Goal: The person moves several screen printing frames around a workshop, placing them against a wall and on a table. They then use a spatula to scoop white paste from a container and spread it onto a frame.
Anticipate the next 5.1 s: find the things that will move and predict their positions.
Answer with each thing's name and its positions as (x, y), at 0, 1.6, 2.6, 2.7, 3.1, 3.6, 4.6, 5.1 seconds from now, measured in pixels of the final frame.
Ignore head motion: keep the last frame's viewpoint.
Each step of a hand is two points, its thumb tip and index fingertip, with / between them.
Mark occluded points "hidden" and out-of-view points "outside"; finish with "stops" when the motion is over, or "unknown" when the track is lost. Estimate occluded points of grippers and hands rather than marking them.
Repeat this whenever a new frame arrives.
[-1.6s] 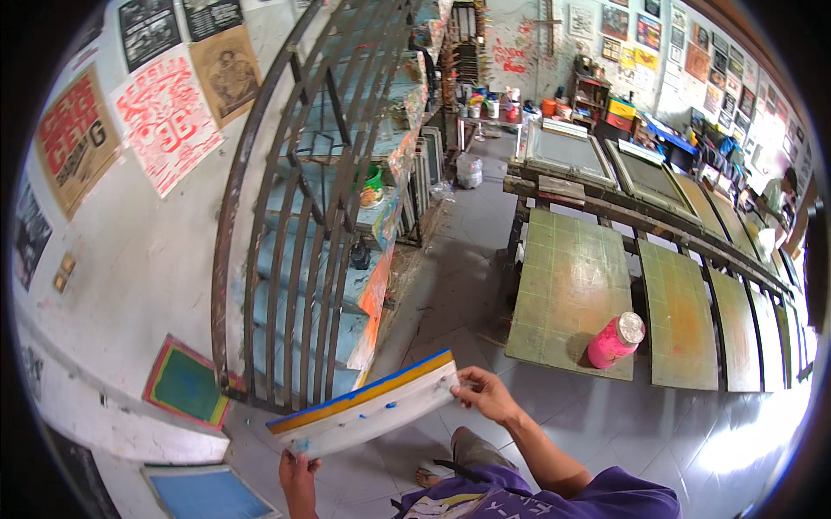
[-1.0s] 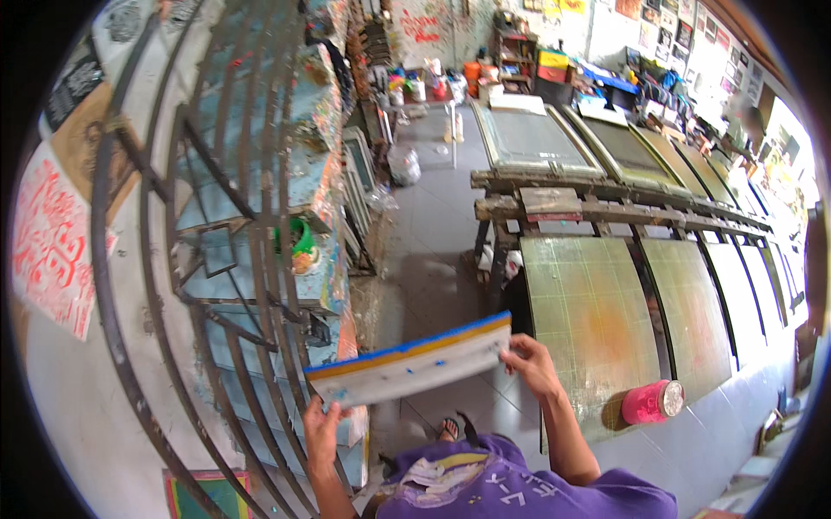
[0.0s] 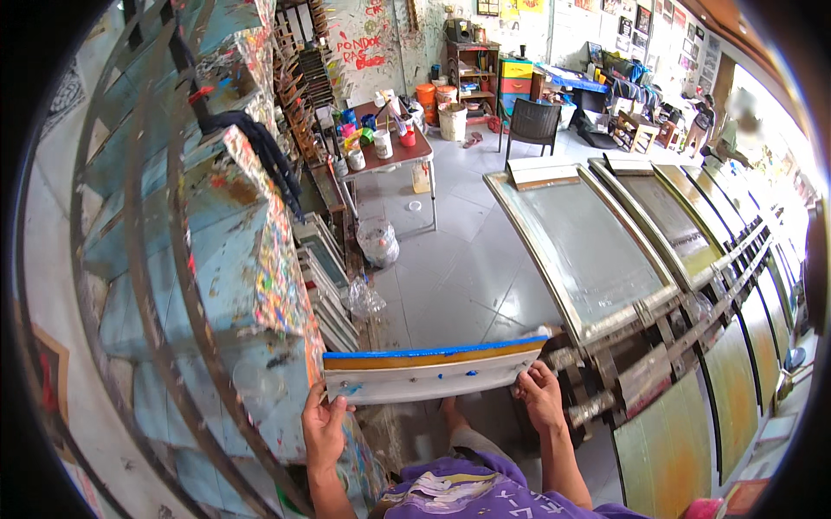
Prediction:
squeegee with blue-inked blade: (434, 371) (473, 147) (473, 96) (475, 94) (461, 88) (433, 79) (421, 45) (413, 40)
left hand: (341, 397)/(337, 382) (433, 113)/(433, 114) (443, 77)/(441, 77) (445, 75)/(443, 75) (437, 69)/(434, 71) (416, 65)/(413, 66) (399, 32)/(401, 28) (395, 32)/(396, 28)
right hand: (523, 373)/(523, 366) (498, 149)/(503, 152) (499, 85)/(500, 86) (500, 83)/(501, 83) (486, 77)/(487, 78) (457, 65)/(458, 65) (441, 32)/(441, 30) (435, 28)/(432, 25)

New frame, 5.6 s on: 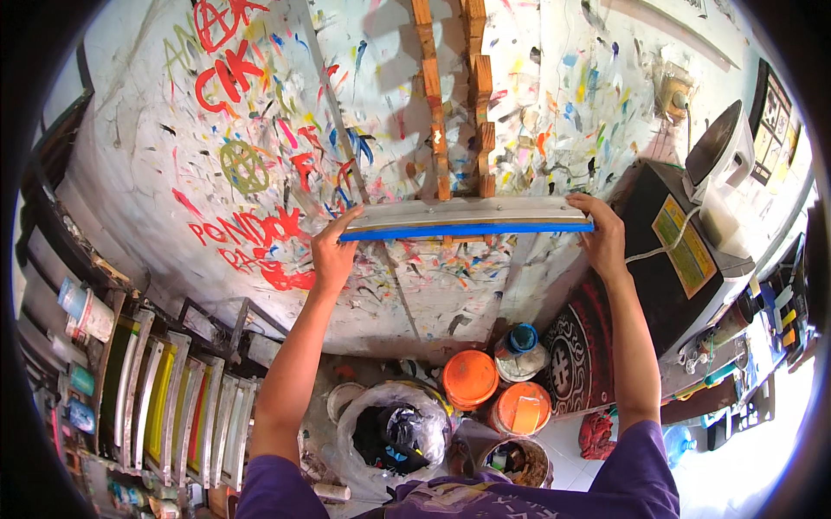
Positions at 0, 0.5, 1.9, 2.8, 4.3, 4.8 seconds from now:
squeegee with blue-inked blade: (467, 219) (487, 209) hidden hidden hidden hidden
left hand: (359, 229)/(358, 206) (399, 413)/(393, 400) unknown
right hand: (577, 221)/(575, 201) (472, 373)/(479, 356) outside outside unknown

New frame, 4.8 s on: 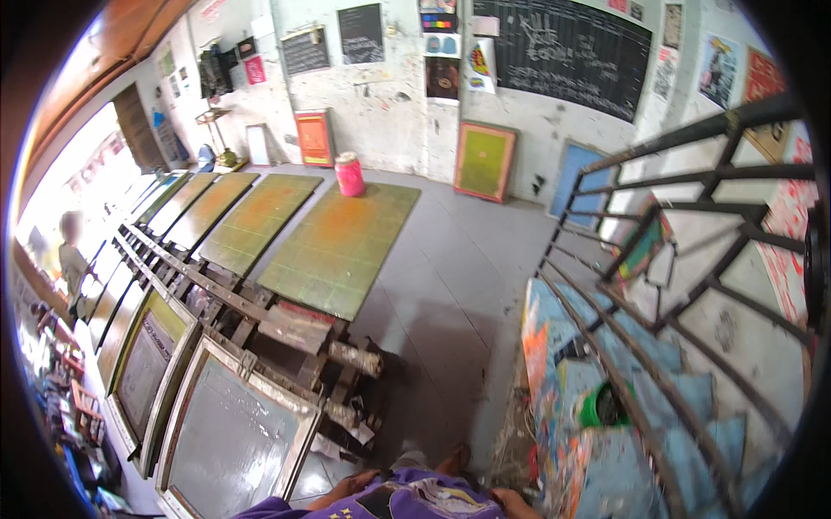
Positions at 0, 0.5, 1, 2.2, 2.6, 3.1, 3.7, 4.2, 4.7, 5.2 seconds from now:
left hand: (386, 468)/(391, 471) (413, 412)/(411, 414) (423, 339)/(424, 345) (381, 216)/(382, 225) (338, 206)/(340, 212) (325, 204)/(328, 208) (250, 180)/(251, 185) (222, 174)/(223, 177) (186, 178)/(185, 184) (180, 188)/(182, 195)
right hand: (485, 490)/(486, 498) (507, 385)/(510, 396) (496, 300)/(503, 311) (412, 180)/(418, 187) (404, 181)/(412, 188) (347, 163)/(353, 165) (303, 165)/(307, 168) (285, 167)/(289, 168) (211, 169)/(214, 171) (170, 174)/(168, 175)

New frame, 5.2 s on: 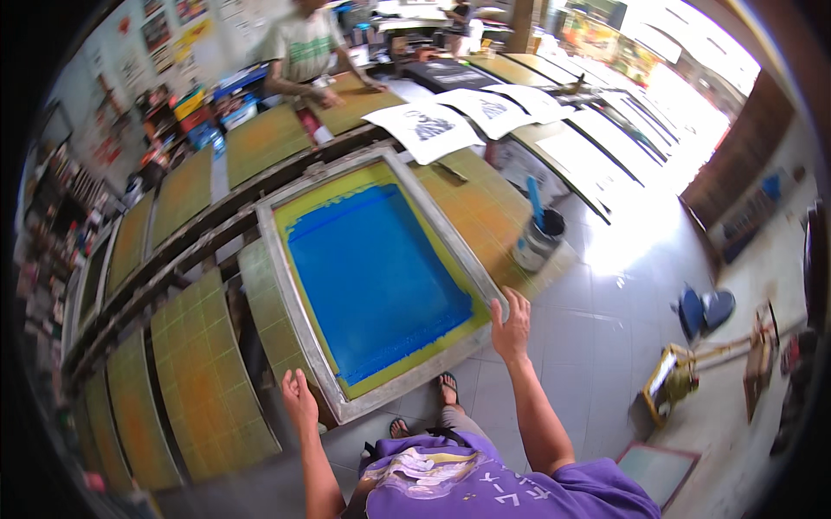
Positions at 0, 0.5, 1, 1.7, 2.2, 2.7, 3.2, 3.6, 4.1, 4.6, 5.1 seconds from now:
screen printing frame with blue ink on yellow mesh: (377, 279) (370, 276) (331, 366) outside outside outside outside outside outside outside outside
left hand: (298, 372)/(288, 370) (305, 349)/(306, 367) (345, 489)/(362, 488) outside outside outside outside outside outside outside outside
right hand: (496, 305)/(508, 291) (473, 258)/(475, 266) (456, 290)/(448, 299) outside/(416, 515) outside outside outside outside outside outside outside

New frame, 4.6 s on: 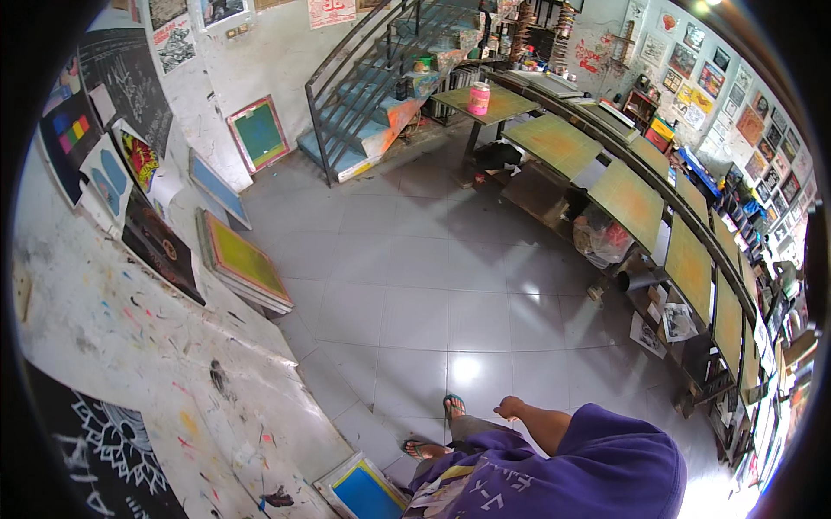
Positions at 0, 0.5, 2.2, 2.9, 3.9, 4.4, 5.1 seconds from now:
screen printing frame with blue ink on yellow mesh: (364, 493) (363, 459) hidden hidden hidden hidden hidden
left hand: (349, 476)/(331, 478) (349, 399)/(334, 401) (338, 179)/(331, 183) (360, 131)/(355, 135) (440, 97)/(437, 101) (473, 82)/(471, 86) (515, 78)/(514, 82)
right hand: (493, 409)/(505, 418) (477, 385)/(485, 387) (412, 202)/(416, 215) (414, 132)/(419, 138) (471, 76)/(474, 81) (491, 71)/(493, 76) (526, 69)/(528, 74)

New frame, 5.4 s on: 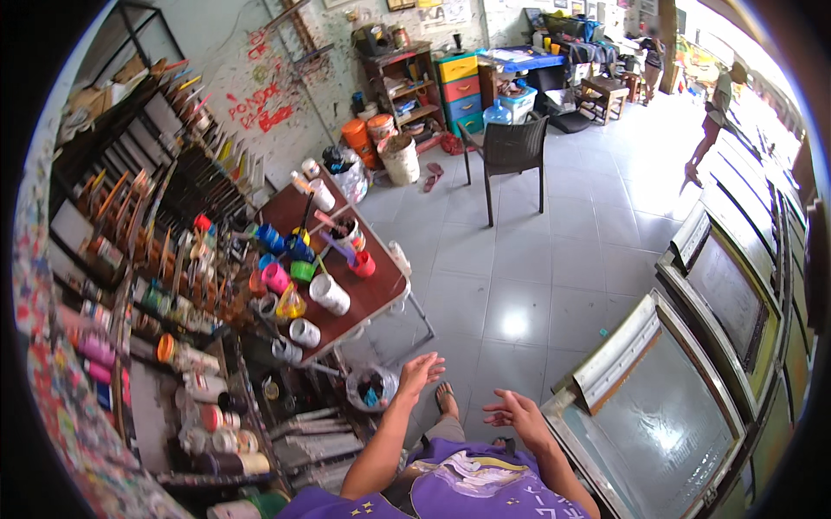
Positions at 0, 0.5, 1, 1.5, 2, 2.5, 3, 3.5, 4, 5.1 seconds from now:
squeegee with grey-inked orange blade: (617, 353) (617, 353) (617, 353) (620, 360) (642, 354) (607, 339) (566, 260) (491, 177) (445, 128) (362, 85)
left hand: (433, 358)/(436, 358) (519, 270)/(520, 273) (631, 290)/(628, 291) (642, 313)/(631, 311) (660, 304)/(664, 306) (635, 299)/(642, 310) (618, 280)/(618, 297) (519, 215)/(508, 222) (449, 151)/(438, 156) (341, 101)/(337, 102)
right hand: (508, 393)/(496, 392) (545, 349)/(529, 351) (571, 388)/(548, 398) (571, 390)/(545, 392) (579, 388)/(568, 390) (535, 356)/(533, 369) (514, 238)/(507, 247) (486, 165)/(479, 169) (457, 124)/(452, 126) (391, 85)/(391, 85)

